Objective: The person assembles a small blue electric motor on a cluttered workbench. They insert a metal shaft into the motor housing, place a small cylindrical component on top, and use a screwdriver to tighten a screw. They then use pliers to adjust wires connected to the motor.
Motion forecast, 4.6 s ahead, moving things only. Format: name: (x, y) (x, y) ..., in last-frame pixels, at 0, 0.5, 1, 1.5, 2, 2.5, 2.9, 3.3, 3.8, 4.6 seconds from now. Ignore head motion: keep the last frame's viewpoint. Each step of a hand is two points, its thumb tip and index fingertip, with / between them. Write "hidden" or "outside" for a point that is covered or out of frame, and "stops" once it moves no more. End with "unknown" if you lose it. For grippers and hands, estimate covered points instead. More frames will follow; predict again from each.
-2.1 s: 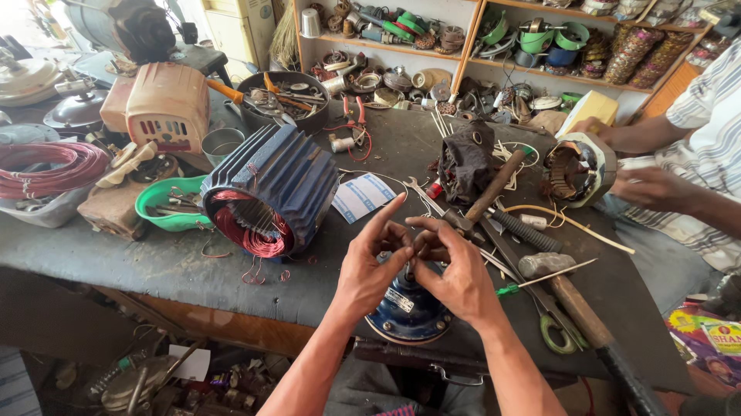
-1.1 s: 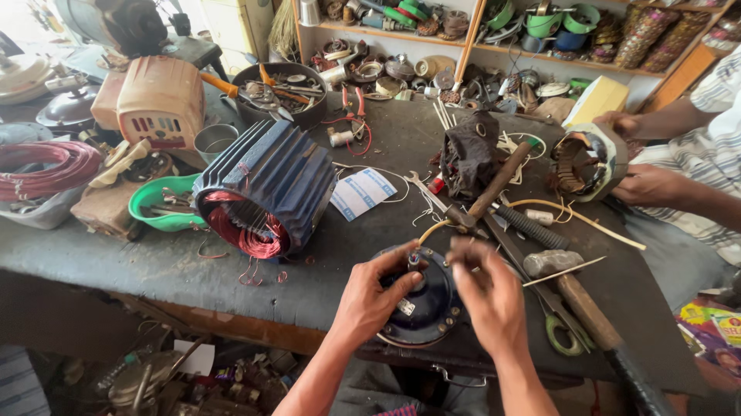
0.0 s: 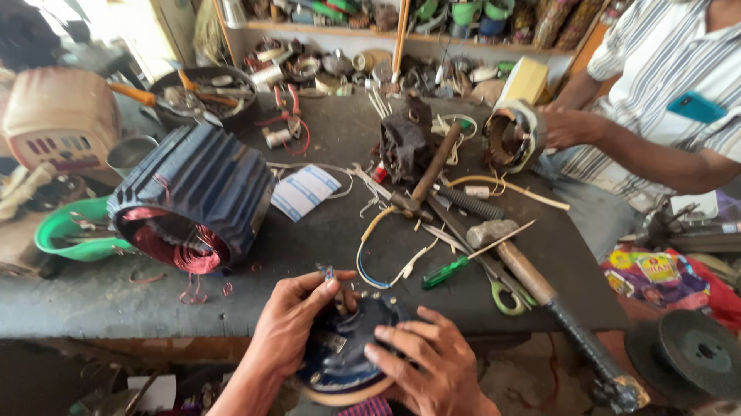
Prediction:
round blue fan motor: (347, 344) outside outside (340, 365) (336, 296) stops
white charger with flat cable: hidden hidden hidden hidden (428, 223) (439, 216) (452, 196) (461, 167) (459, 156) (462, 165)
left hand: (336, 281)/(355, 279) (341, 371)/(359, 379) (343, 384)/(361, 387) (343, 295)/(354, 297) (333, 265)/(339, 244) (331, 267)/(337, 247) (333, 268)/(338, 247) (334, 267)/(337, 248) (338, 268)/(344, 251) (335, 246)/(352, 242)
right hand: (373, 383)/(373, 348) outside outside (370, 400)/(377, 342) (433, 253)/(423, 238) (442, 225)/(442, 213) (454, 200)/(457, 193) (460, 164)/(460, 163) (462, 146)/(461, 144) (466, 159)/(464, 158)

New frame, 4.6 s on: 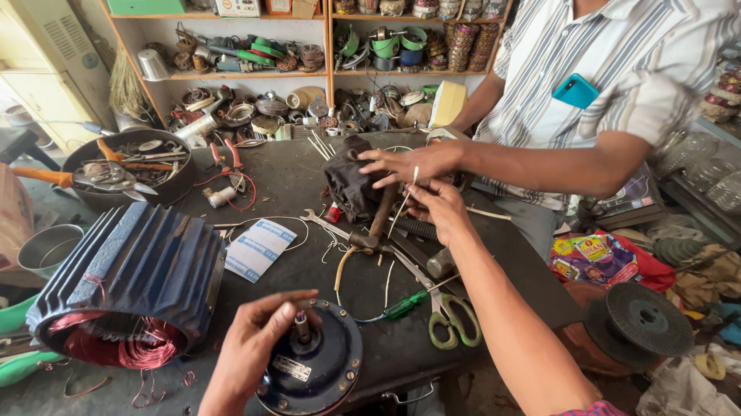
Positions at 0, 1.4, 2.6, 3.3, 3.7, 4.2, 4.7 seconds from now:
white charger with flat cable: (409, 194) (365, 174) (166, 273) (165, 373) (186, 393) outside outside
left hand: (296, 306)/(314, 296) (321, 233)/(308, 188) (45, 302)/(206, 266) outside outside outside outside
right hand: (412, 188)/(409, 187) (362, 181)/(365, 163) (440, 119)/(441, 118) outside (524, 267)/(525, 263) outside outside

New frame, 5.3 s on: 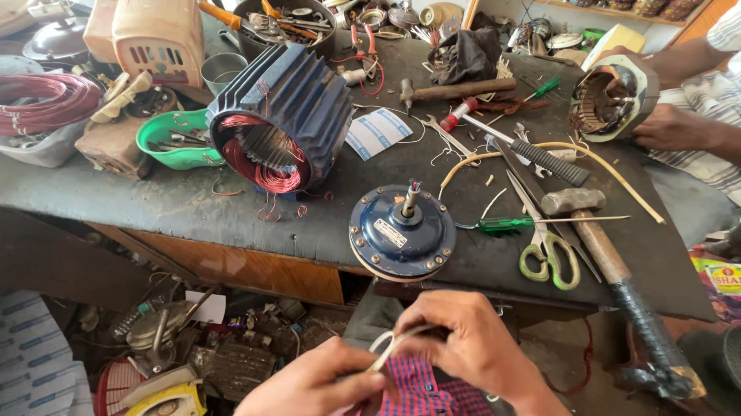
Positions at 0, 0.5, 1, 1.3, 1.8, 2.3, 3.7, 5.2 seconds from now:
white charger with flat cable: (376, 356) (357, 363) (322, 334) (374, 355) (338, 326) (332, 319) (397, 351) (467, 321)
wooden drawer with metal handle: (498, 303) (498, 303) (498, 303) (498, 303) (498, 303) (498, 303) (498, 303) (482, 358)
left hand: (375, 378)/(380, 375) (344, 343)/(368, 349) (328, 323)/(354, 331) (361, 386)/(360, 362) (340, 337)/(349, 334) (343, 345)/(357, 310) (400, 373)/(406, 365) (474, 332)/(472, 315)
right hand: (402, 348)/(406, 335) (391, 389)/(366, 354) (406, 339)/(382, 306) (397, 368)/(407, 355) (380, 398)/(384, 394) (386, 391)/(374, 367) (437, 345)/(435, 309) outside

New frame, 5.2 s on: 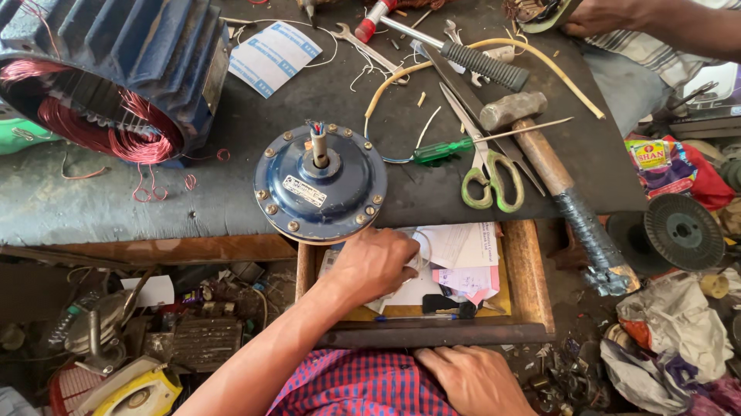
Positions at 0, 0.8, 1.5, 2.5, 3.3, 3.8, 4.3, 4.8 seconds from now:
round blue fan motor: (320, 183) (320, 183) (320, 183) (314, 190) (335, 231) (375, 274) (398, 256) (385, 265)
white charger with flat cable: (405, 263) (411, 247) (416, 244) hidden hidden hidden hidden hidden
wooden drawer with metal handle: (426, 295) (428, 295) (424, 294) (373, 240) hidden hidden hidden hidden
left hand: (414, 273)/(409, 255) (400, 288)/(413, 257) (395, 301)/(403, 264) (303, 254)/(228, 180) (286, 254)/(250, 185) (340, 300)/(369, 250) (333, 246)/(372, 207) (298, 200)/(372, 184)
right hand: (441, 372)/(424, 352) (442, 373)/(427, 352) (433, 379)/(425, 354) (359, 200)/(359, 153) (301, 155)/(285, 187) (459, 170)/(380, 231) outside/(576, 214) (537, 133)/(438, 208)

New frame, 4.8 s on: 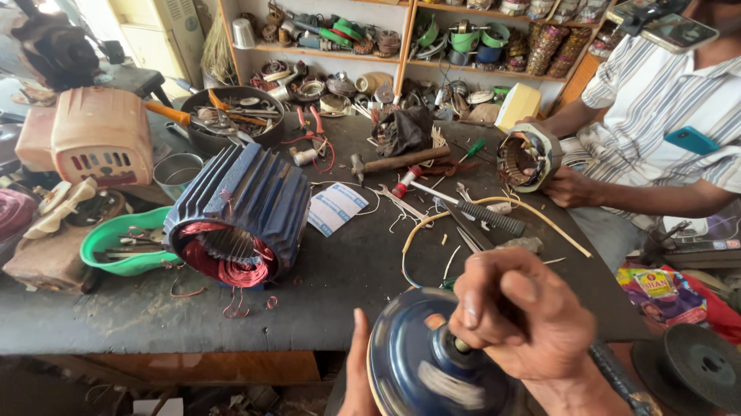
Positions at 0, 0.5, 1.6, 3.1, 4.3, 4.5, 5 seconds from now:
round blue fan motor: (442, 358) (419, 315) (406, 279) (417, 277) stops
left hand: (357, 313)/(412, 301) (335, 275)/(376, 263) (402, 210)/(407, 214) (407, 215)/(416, 220) (407, 217)/(416, 217) (407, 216)/(415, 217) (407, 212)/(414, 206)
right hand: (526, 277)/(479, 315) (452, 241)/(425, 266) (390, 161)/(386, 157) (315, 166)/(316, 157) (320, 160)/(321, 151) (324, 158)/(321, 150) (317, 166)/(303, 156)

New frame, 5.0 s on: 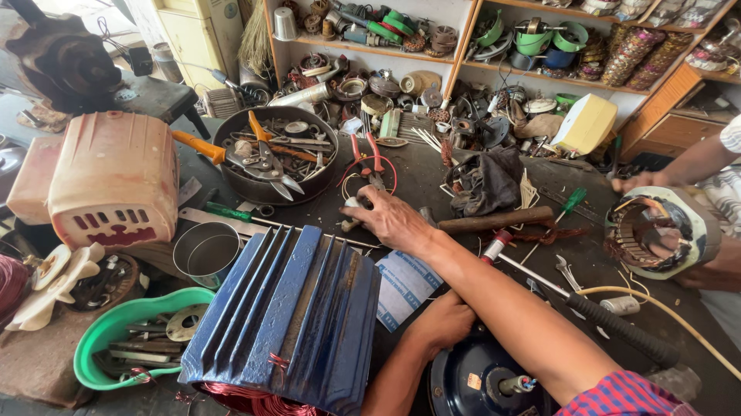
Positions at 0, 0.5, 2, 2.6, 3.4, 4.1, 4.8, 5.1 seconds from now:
round blue fan motor: (492, 378) (493, 379) (494, 379) (492, 377) (485, 389) (477, 384) outside outside
small white plastic connector: (351, 211) (370, 204) (405, 199) (392, 205) (426, 228) outside outside outside
left hand: (485, 301)/(490, 286) (481, 307)/(490, 307) (488, 310)/(496, 306) (483, 308)/(492, 305) (482, 304)/(487, 297) (452, 351)/(441, 314) outside outside
right hand: (364, 224)/(347, 211) (367, 215)/(367, 193) (409, 185)/(398, 183) (389, 207)/(386, 202) (425, 205)/(416, 195) (598, 396)/(582, 382) outside outside

